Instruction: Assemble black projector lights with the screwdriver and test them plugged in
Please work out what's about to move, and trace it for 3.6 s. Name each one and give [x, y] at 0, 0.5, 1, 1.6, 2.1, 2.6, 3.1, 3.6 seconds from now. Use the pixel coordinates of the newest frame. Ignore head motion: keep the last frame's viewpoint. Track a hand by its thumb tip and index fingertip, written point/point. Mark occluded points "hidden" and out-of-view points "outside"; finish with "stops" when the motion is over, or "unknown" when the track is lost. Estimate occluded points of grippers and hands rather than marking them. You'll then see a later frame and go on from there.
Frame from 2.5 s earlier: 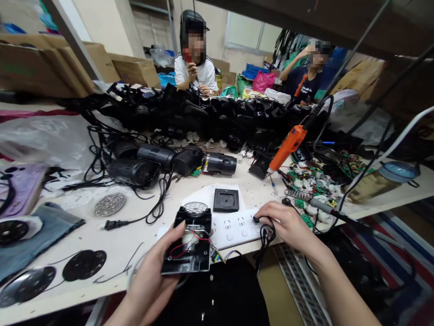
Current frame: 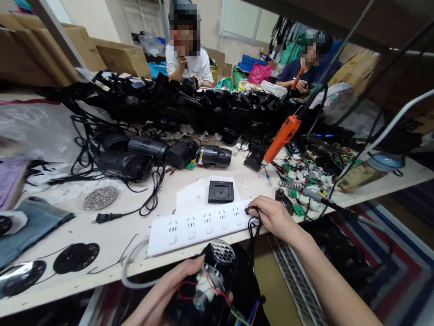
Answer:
black projector housing shell: [207, 285] [241, 289] [244, 296] [245, 291] [252, 293] [253, 292] [264, 295] [279, 302]
motor and LED assembly with circuit board: [207, 284] [244, 283] [246, 292] [247, 286] [254, 286] [255, 286] [265, 287] [279, 295]
left hand: [212, 257]/[218, 266] [249, 264]/[253, 281] [251, 274]/[256, 288] [251, 267]/[256, 287] [252, 264]/[261, 286] [253, 264]/[264, 287] [264, 266]/[272, 287] [280, 273]/[290, 293]
right hand: [251, 208]/[248, 212] [251, 213]/[245, 205] [281, 224]/[271, 216] [296, 286]/[294, 293] [313, 320]/[318, 323] [286, 278]/[284, 271] [312, 298]/[314, 289] [323, 316]/[326, 314]

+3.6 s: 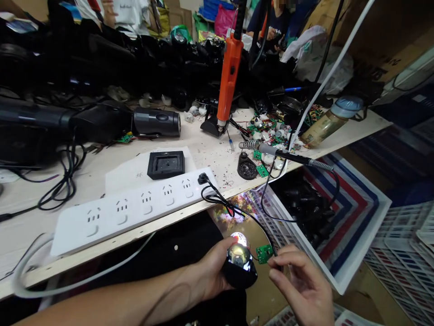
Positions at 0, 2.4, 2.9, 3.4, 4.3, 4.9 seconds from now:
black projector housing shell: [239, 263] [238, 262] [238, 263] [197, 258] [70, 243] [61, 221]
motor and LED assembly with circuit board: [239, 256] [238, 255] [238, 255] [197, 248] [74, 226] [62, 217]
right hand: [272, 268]/[273, 267] [275, 260]/[275, 265] [274, 260]/[274, 266] [274, 252]/[274, 253] [217, 186]/[210, 188] [198, 178]/[199, 181]

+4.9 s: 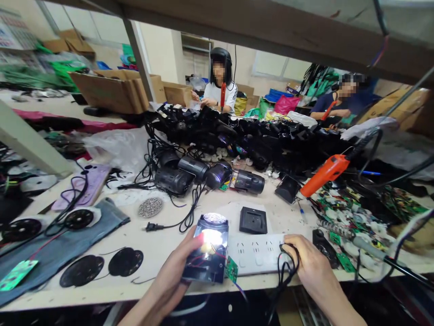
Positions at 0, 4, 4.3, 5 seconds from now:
black projector housing shell: [207, 249] [169, 249] [168, 251] [183, 248]
motor and LED assembly with circuit board: [208, 246] [171, 248] [172, 246] [184, 251]
crumpled white wiping tissue: [129, 198] [110, 184] [108, 180] [219, 222]
left hand: [207, 235]/[210, 227] [157, 243]/[176, 217] [160, 238]/[177, 216] [174, 244]/[181, 214]
right hand: [287, 245]/[283, 247] [104, 170]/[107, 181] [106, 174]/[99, 179] [231, 225]/[221, 226]

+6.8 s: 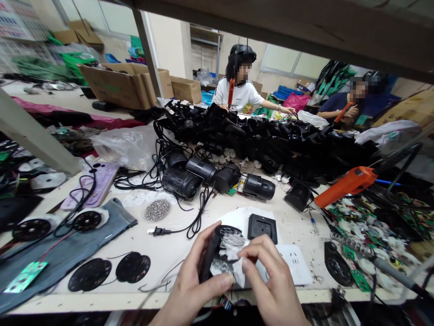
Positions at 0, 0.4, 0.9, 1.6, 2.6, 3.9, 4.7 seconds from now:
black projector housing shell: [218, 256] [219, 256] [217, 253] [222, 253] [222, 261] [212, 258] [196, 254]
motor and LED assembly with circuit board: [225, 263] [226, 262] [224, 260] [230, 262] [227, 254] [215, 256] [198, 256]
crumpled white wiping tissue: [243, 267] [236, 249] [243, 262] [238, 263] [237, 256] [236, 224] [148, 204]
left hand: [231, 271]/[219, 226] [233, 271]/[222, 227] [232, 268]/[220, 225] [237, 271]/[224, 226] [225, 244]/[222, 225] [214, 235]/[213, 221] [179, 229]/[198, 215]
right hand: [248, 259]/[238, 258] [248, 258]/[228, 250] [253, 261]/[233, 253] [244, 263]/[229, 263] [249, 249]/[241, 249] [247, 226]/[238, 230] [226, 255]/[215, 257]

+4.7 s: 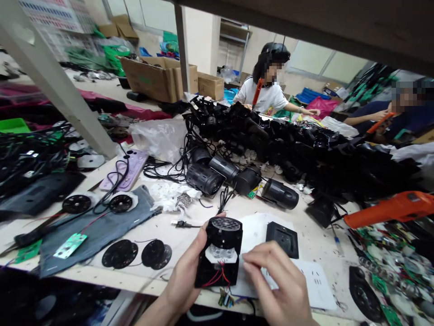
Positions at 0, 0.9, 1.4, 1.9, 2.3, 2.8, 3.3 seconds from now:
black projector housing shell: [220, 254] [243, 256] [227, 228] [233, 221] [238, 219] stops
motor and LED assembly with circuit board: [221, 256] [246, 265] [278, 282] [301, 258] [300, 259] [296, 260] [296, 261]
left hand: [205, 226]/[221, 214] [232, 233]/[242, 216] [221, 207]/[224, 199] [236, 198]/[233, 199] [239, 206]/[232, 195] [298, 286]/[292, 242] [296, 278]/[294, 240]
right hand: [254, 263]/[244, 263] [269, 276]/[258, 278] [301, 297]/[289, 295] [326, 285]/[313, 275] [319, 277]/[312, 265] [318, 277]/[308, 267] [319, 278]/[309, 268]

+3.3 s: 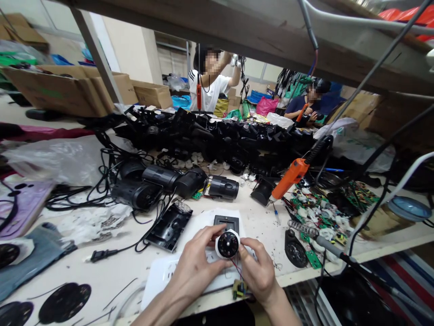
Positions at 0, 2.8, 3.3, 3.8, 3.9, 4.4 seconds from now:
black projector housing shell: [170, 226] [172, 223] [171, 228] [179, 231] [180, 236] [177, 250]
motor and LED assembly with circuit board: [228, 246] hidden hidden [220, 261] [217, 261] [205, 247]
left hand: [229, 262]/[227, 227] [176, 240]/[174, 216] [164, 218]/[178, 221] [178, 250]/[175, 216] [178, 254]/[176, 218] [177, 270]/[178, 228]

